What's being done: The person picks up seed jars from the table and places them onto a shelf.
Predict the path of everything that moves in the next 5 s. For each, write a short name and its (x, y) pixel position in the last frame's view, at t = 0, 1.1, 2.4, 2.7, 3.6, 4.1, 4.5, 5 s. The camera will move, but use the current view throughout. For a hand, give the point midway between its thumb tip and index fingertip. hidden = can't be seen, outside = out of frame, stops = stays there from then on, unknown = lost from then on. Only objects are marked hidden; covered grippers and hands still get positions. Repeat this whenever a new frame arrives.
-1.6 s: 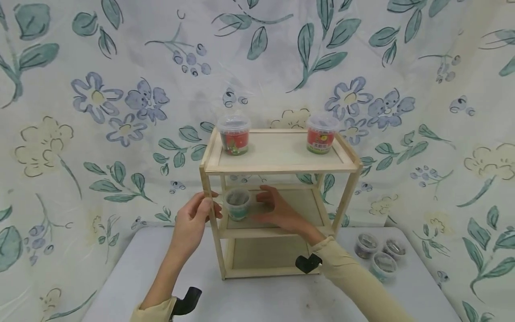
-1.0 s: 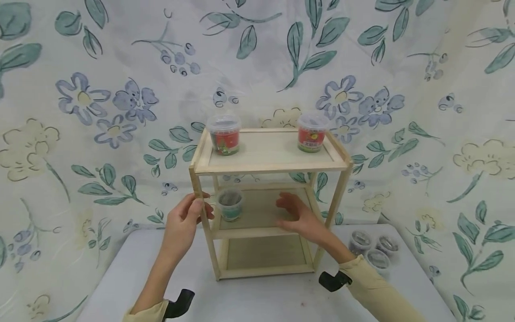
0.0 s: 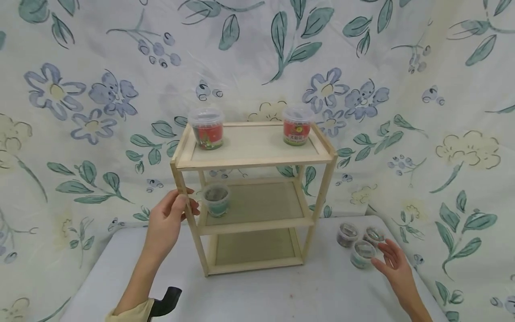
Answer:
small seed jar with teal label: (363, 254) (359, 252) (364, 272) (361, 279) (321, 256) (299, 220) (286, 205) (287, 190)
right hand: (361, 245) (345, 248) (349, 268) (344, 274) (302, 251) (282, 216) (272, 201) (274, 189)

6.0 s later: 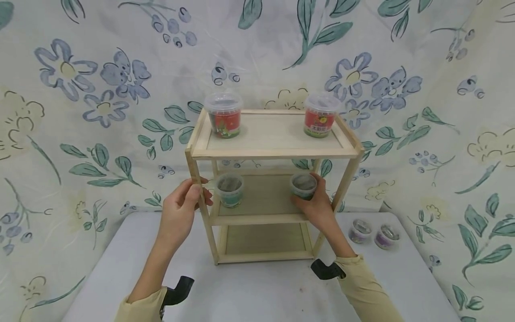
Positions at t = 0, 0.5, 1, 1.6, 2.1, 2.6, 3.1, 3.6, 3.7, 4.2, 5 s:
right hand: (289, 184) (288, 182) (288, 181) (289, 168) (297, 185) (350, 229) (362, 244) (351, 236) (349, 233) (347, 230) (345, 230)

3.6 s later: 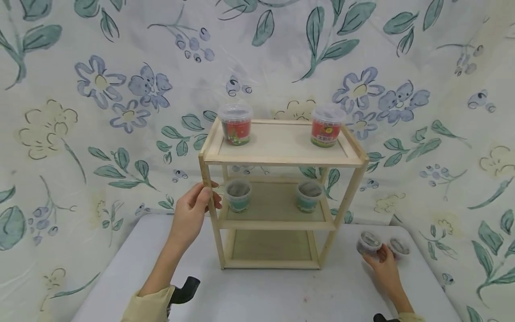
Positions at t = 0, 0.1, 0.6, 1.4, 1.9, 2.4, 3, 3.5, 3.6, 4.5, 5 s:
small seed jar with purple label: (369, 243) (369, 243) (369, 243) (369, 244) (369, 249) (367, 264) (353, 266) (335, 268) (329, 267) (267, 236) (247, 234)
right hand: (359, 247) (358, 244) (355, 241) (353, 241) (353, 246) (351, 259) (338, 261) (320, 262) (314, 262) (256, 232) (237, 230)

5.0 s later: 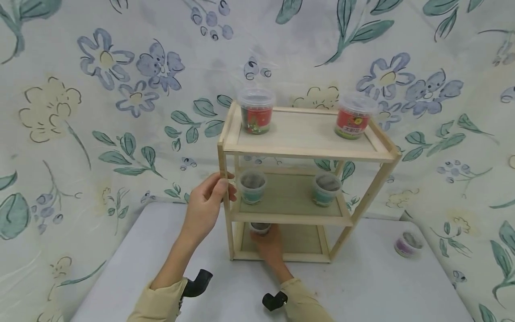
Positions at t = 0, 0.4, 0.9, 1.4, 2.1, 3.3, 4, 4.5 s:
right hand: (246, 222) (240, 223) (239, 223) (240, 223) (247, 229) (304, 265) (387, 256) (407, 247)

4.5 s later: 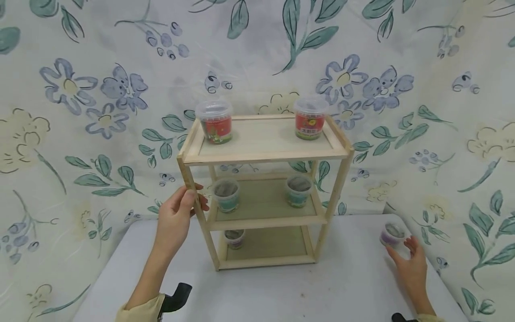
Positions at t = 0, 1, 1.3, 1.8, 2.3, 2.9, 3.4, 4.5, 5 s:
small seed jar with purple label: (392, 234) (393, 234) (393, 234) (395, 240) (381, 258) (336, 269) (308, 257) (294, 233) (292, 234)
right hand: (387, 239) (378, 232) (378, 232) (378, 237) (364, 252) (317, 262) (290, 252) (280, 227) (279, 229)

